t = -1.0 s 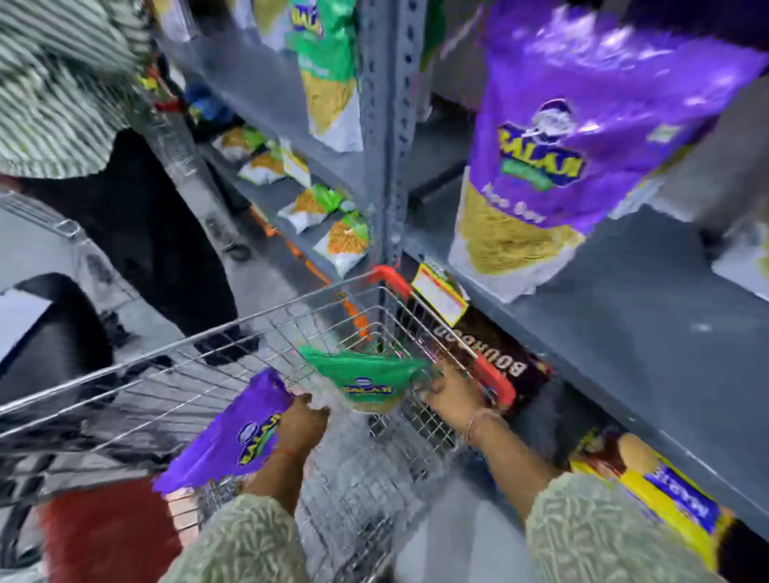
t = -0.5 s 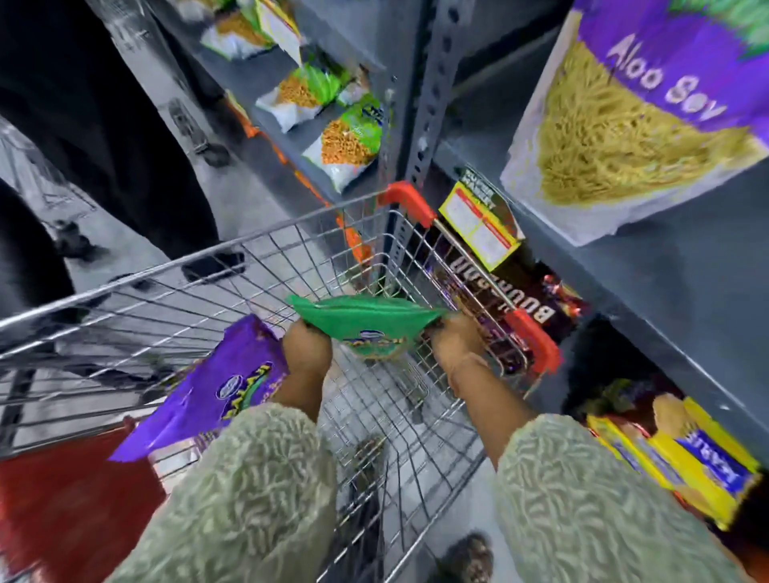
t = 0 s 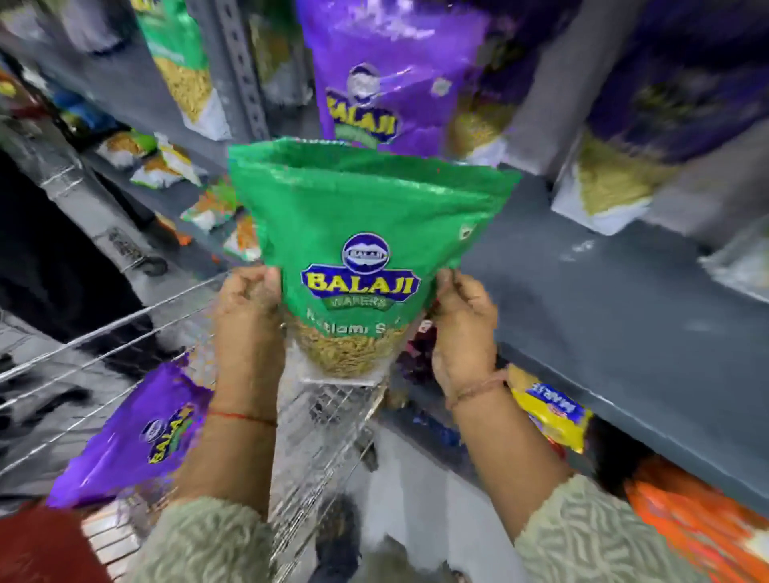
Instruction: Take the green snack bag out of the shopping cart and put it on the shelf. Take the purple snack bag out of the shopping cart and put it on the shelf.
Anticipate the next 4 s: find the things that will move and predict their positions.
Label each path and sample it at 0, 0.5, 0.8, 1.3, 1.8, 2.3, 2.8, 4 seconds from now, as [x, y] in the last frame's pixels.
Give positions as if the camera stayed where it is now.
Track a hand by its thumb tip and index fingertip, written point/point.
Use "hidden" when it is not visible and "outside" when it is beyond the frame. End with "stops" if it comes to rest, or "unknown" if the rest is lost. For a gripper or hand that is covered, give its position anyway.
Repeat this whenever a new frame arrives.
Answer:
green Balaji Ratlami Sev bag: [361, 264] outside outside outside hidden hidden hidden outside
purple Balaji Aloo Sev bag: [144, 433] [144, 433] [144, 433] [144, 433] [144, 433] [151, 433] [167, 366] [618, 180]
left hand: [277, 273]/[274, 273] [748, 259]/outside outside [724, 281]/[725, 270] [244, 381]/[249, 389] [146, 482]/[141, 481] [136, 412]/[115, 411] [525, 163]/[529, 167]
right hand: [432, 275]/[425, 274] outside outside outside [347, 348]/[362, 328] [201, 392]/[192, 386] [249, 350]/[241, 349] [692, 210]/[691, 206]

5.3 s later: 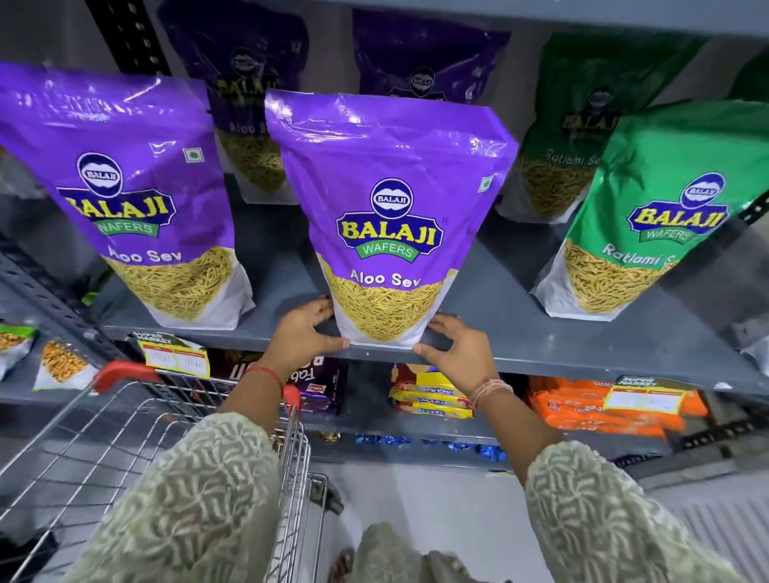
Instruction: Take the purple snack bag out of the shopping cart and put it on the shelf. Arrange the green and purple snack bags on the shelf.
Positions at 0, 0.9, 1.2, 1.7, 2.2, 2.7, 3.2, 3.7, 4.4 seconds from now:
green Balaji Ratlami Sev bag: [655, 216] [634, 216] [647, 243] [643, 246] [635, 248] [587, 244] [587, 244] [587, 244] [619, 257]
purple Balaji Aloo Sev bag: [387, 225] [364, 228] stops
left hand: [347, 347]/[333, 301] [543, 317]/[521, 281] [557, 348]/[533, 319] [561, 357]/[530, 321] [558, 361]/[526, 323] [600, 349]/[575, 315] outside/[743, 308] outside/[756, 338] [598, 365]/[577, 321]
right hand: [412, 347]/[424, 313] [592, 321]/[613, 295] [611, 350]/[623, 329] [616, 360]/[619, 335] [617, 364]/[625, 337] [684, 381]/[707, 340] outside outside [614, 365]/[636, 320]

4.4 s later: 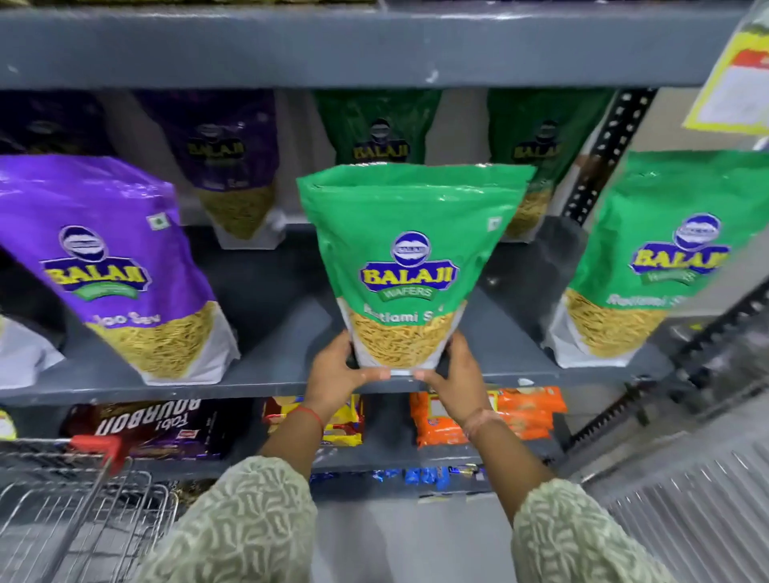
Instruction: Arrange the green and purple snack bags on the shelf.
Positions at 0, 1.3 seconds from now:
left hand: [393, 375]/[377, 335] outside
right hand: [412, 373]/[431, 327] [23, 473]/[76, 402]

